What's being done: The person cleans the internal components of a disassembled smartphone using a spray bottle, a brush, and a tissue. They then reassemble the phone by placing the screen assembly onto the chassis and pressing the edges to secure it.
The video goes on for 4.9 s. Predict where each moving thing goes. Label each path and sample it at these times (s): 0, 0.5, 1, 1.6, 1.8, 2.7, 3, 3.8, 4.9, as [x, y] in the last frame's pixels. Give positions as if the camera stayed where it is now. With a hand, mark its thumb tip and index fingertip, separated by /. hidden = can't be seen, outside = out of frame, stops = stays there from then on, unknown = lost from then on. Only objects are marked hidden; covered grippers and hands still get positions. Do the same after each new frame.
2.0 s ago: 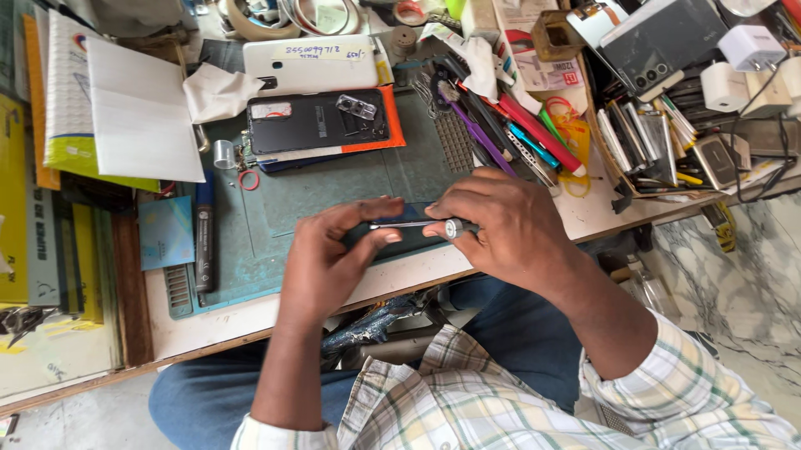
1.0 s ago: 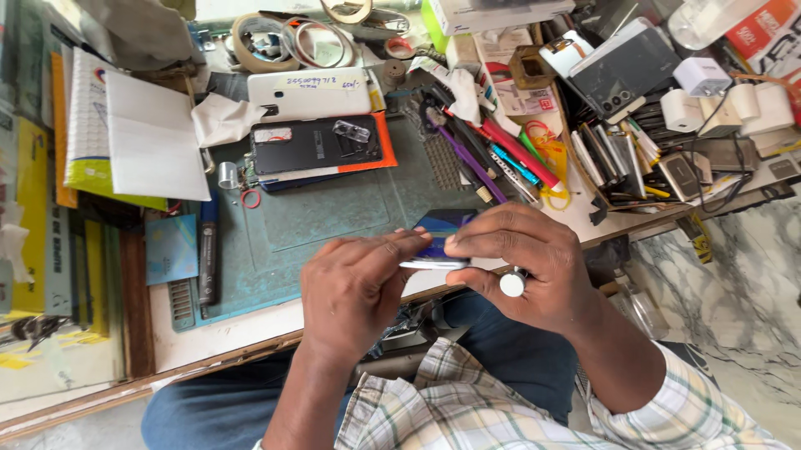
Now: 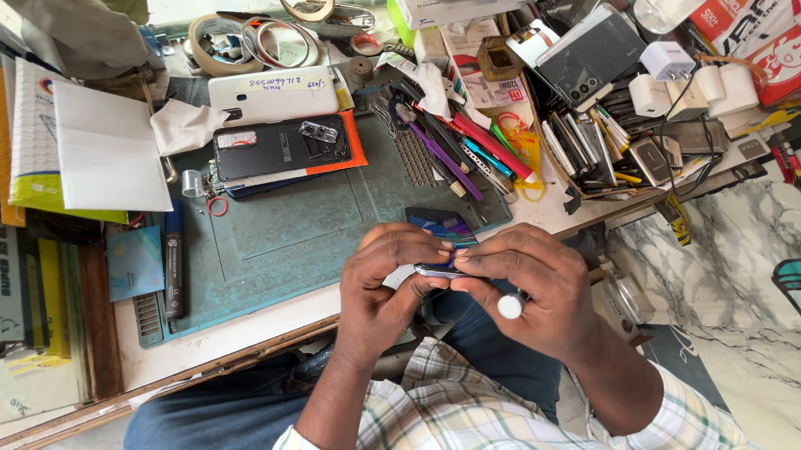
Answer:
smartphone with silver-blue frame: [442, 244] [440, 248] [452, 210] [425, 238] [421, 239] [412, 240] [406, 239] [413, 242] [413, 242]
precision screwdriver with silver cap: [511, 304] [509, 297] [537, 232] [482, 246] [480, 249] [474, 258] [466, 273] [495, 267] [471, 288]
left hand: [451, 281]/[444, 260] [452, 272]/[445, 246] [428, 220]/[420, 208] [404, 245]/[404, 232] [415, 252]/[407, 233] [418, 257]/[405, 233] [415, 261]/[408, 235] [418, 261]/[408, 241] [416, 260]/[407, 242]
right hand: [455, 285]/[466, 265] [457, 281]/[463, 252] [492, 221]/[492, 192] [442, 248]/[441, 225] [438, 250]/[438, 230] [431, 256]/[443, 234] [432, 262]/[440, 247] [461, 252]/[473, 238] [470, 266]/[451, 247]

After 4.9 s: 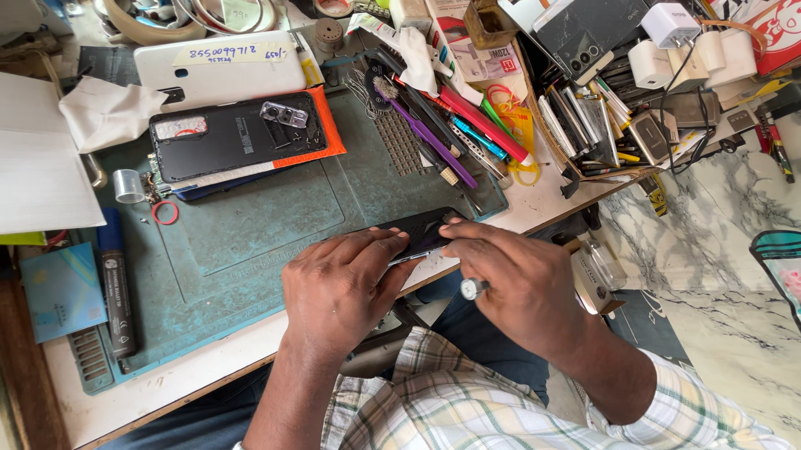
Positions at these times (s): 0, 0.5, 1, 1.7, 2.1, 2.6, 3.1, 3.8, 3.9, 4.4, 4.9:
smartphone with silver-blue frame: [407, 240] [404, 240] [399, 241] [405, 237] [409, 238] [404, 238] [405, 238] [409, 239] [413, 239] [447, 223] [442, 221]
precision screwdriver with silver cap: [473, 288] [445, 281] [447, 255] [469, 254] [478, 230] [471, 241] [467, 240] [471, 246] [479, 255] [514, 225] [487, 240]
left hand: [411, 259]/[400, 240] [415, 259]/[398, 243] [415, 256]/[398, 242] [410, 255]/[399, 242] [410, 256]/[398, 239] [408, 254]/[396, 239] [409, 256]/[397, 237] [412, 259]/[399, 238] [416, 266]/[401, 240] [403, 287]/[405, 181] [404, 290]/[405, 187]
right hand: [469, 262]/[450, 245] [446, 280]/[438, 252] [429, 263]/[435, 243] [429, 250]/[427, 235] [436, 246]/[425, 235] [424, 252]/[421, 236] [430, 254]/[424, 242] [445, 250]/[431, 222] [453, 243]/[436, 223] [463, 238]/[496, 147] [447, 261]/[484, 144]

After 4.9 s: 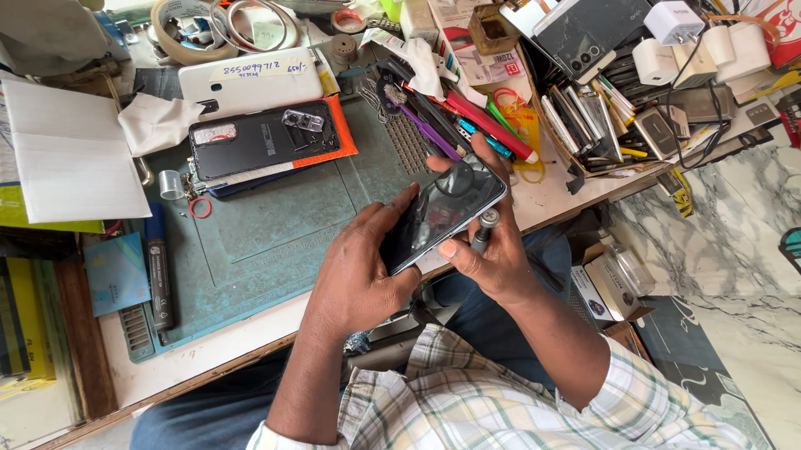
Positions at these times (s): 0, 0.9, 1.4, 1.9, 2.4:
precision screwdriver with silver cap: [484, 230] [482, 230] [483, 230] [500, 220] [510, 206]
left hand: [407, 279]/[409, 183] [407, 274]/[409, 183] [408, 275]/[408, 186] [414, 268]/[411, 196] [408, 244]/[410, 226]
right hand: [444, 249]/[482, 140] [444, 244]/[482, 139] [441, 245]/[481, 142] [452, 228]/[472, 150] [452, 210]/[471, 183]

